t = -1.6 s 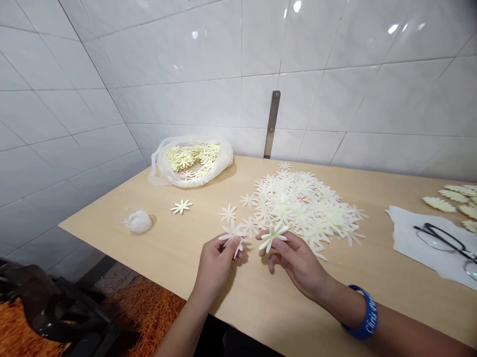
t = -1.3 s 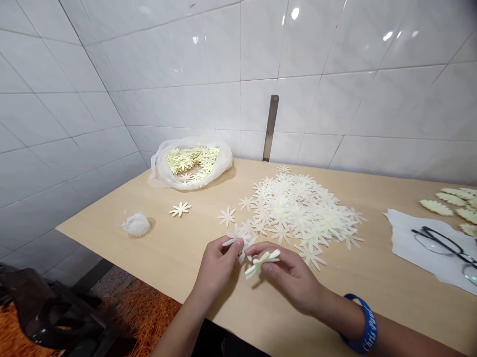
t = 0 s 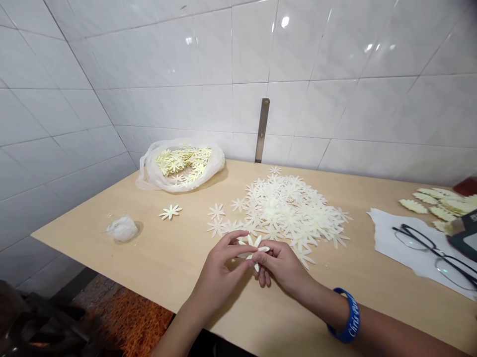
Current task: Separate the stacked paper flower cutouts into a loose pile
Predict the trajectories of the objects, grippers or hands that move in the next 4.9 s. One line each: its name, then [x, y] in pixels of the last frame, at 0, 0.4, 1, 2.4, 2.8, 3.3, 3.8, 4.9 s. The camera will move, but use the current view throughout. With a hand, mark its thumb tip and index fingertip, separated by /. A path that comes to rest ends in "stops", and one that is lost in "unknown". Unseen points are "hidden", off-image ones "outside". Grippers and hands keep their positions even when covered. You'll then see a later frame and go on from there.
stack of pale yellow paper flowers: [253, 249] [251, 251] [250, 250] [251, 247] [254, 237] [252, 234] [254, 244] [253, 237]
left hand: [253, 256]/[259, 252] [247, 255]/[252, 254] [244, 254]/[250, 253] [244, 241]/[242, 249] [247, 227]/[249, 227] [229, 221]/[234, 221] [250, 244]/[256, 248] [230, 213]/[232, 219]
right hand: [250, 252]/[256, 265] [248, 254]/[255, 269] [249, 254]/[254, 269] [253, 247]/[255, 264] [254, 239]/[255, 257] [255, 239]/[254, 253] [253, 243]/[255, 259] [256, 239]/[256, 256]

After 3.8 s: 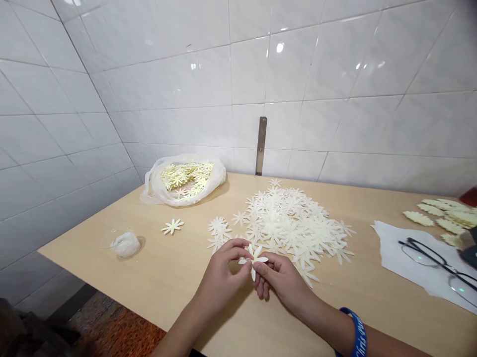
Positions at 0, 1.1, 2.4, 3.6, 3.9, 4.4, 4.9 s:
white paper flower cutout: hidden hidden hidden hidden [238, 248] [191, 254] [191, 254]
left hand: [250, 261]/[256, 265] [231, 228]/[232, 234] [251, 257]/[256, 265] [247, 261]/[254, 262] [236, 244]/[236, 252] [242, 259]/[248, 257] [226, 238]/[227, 245]

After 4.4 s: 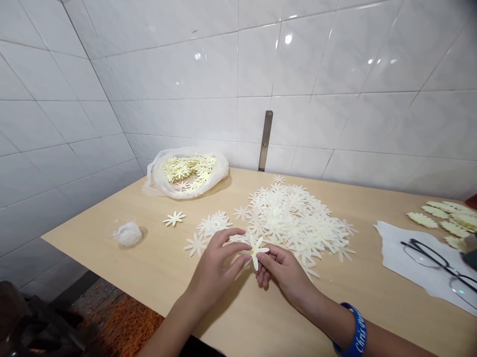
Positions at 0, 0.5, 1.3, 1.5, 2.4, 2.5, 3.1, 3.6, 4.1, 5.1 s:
stack of pale yellow paper flowers: [255, 251] [253, 253] [255, 255] [253, 253] [254, 254] [254, 250] [254, 258] [252, 250] [255, 258] [262, 270]
white paper flower cutout: hidden [236, 236] [200, 206] stops
left hand: [244, 253]/[250, 251] [228, 231]/[229, 239] [251, 255]/[253, 259] [236, 235]/[236, 240] [224, 227]/[226, 227] [222, 228]/[225, 219] [251, 255]/[252, 263] [221, 229]/[222, 222] [245, 252]/[247, 259] [261, 265]/[265, 261]
right hand: [256, 251]/[258, 268] [256, 253]/[257, 269] [256, 253]/[258, 269] [255, 254]/[258, 269] [256, 252]/[257, 268] [257, 252]/[257, 266] [255, 253]/[258, 268] [256, 251]/[255, 267] [256, 255]/[259, 271] [261, 260]/[260, 268]

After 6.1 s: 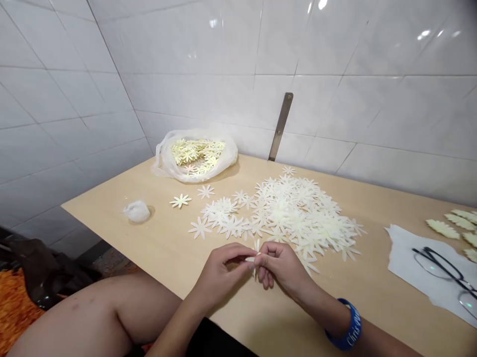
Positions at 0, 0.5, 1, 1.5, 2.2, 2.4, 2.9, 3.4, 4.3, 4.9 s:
stack of pale yellow paper flowers: [256, 260] [250, 248] [233, 233] [245, 268] [249, 279] [249, 279] [249, 279] [249, 279] [240, 270] [242, 272]
white paper flower cutout: hidden hidden [257, 245] [261, 249] [256, 249] [255, 252] [252, 260] [252, 250] hidden hidden
left hand: [256, 263]/[259, 260] [245, 248]/[244, 249] [226, 234]/[227, 237] [237, 263]/[238, 266] [253, 252]/[252, 256] [253, 254]/[251, 257] [246, 245]/[257, 252] [233, 222]/[230, 222] [245, 272]/[248, 274] [241, 269]/[243, 283]
right hand: [251, 254]/[259, 267] [252, 252]/[254, 261] [259, 247]/[258, 258] [262, 245]/[267, 259] [259, 249]/[258, 262] [257, 252]/[260, 267] [258, 248]/[265, 266] [260, 246]/[267, 264] [247, 274]/[250, 280] [245, 269]/[251, 278]

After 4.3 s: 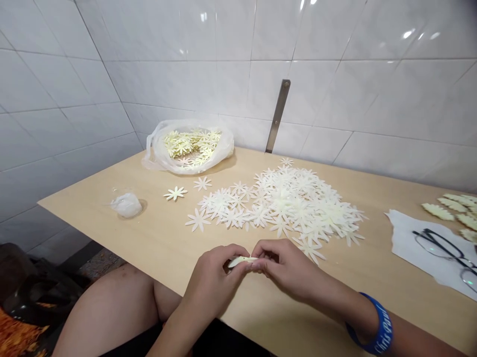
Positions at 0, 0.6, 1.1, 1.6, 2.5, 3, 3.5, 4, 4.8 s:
stack of pale yellow paper flowers: [243, 261] [246, 263] [250, 267] [248, 261] [244, 255] [242, 251] [244, 253] [248, 256] [246, 257]
left hand: [249, 263]/[252, 265] [245, 260]/[248, 275] [247, 268]/[250, 270] [247, 260]/[257, 269] [241, 249]/[241, 255] [243, 251]/[235, 248] [241, 256]/[234, 250] [245, 262]/[251, 260] [237, 251]/[236, 254]
right hand: [251, 265]/[255, 271] [249, 259]/[255, 269] [251, 250]/[268, 275] [251, 254]/[254, 261] [251, 255]/[251, 264] [245, 266]/[245, 265] [246, 262]/[249, 271] [249, 264]/[253, 277] [249, 259]/[253, 277]

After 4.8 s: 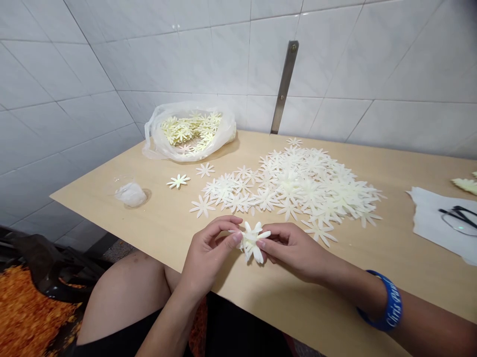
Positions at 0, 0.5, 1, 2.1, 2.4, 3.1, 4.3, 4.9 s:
stack of pale yellow paper flowers: [252, 241] [260, 223] [261, 226] [265, 219] [265, 220] [259, 223] [236, 216] [242, 230]
left hand: [242, 235]/[241, 238] [234, 209]/[235, 204] [252, 216]/[249, 220] [258, 213]/[253, 212] [233, 185]/[232, 183] [256, 228]/[259, 220] [232, 212]/[234, 219] [243, 216]/[243, 226]
right hand: [255, 243]/[260, 260] [263, 224]/[268, 243] [265, 225]/[267, 242] [264, 221]/[269, 240] [267, 217]/[267, 237] [260, 223]/[265, 240] [261, 227]/[269, 245] [259, 215]/[266, 220]

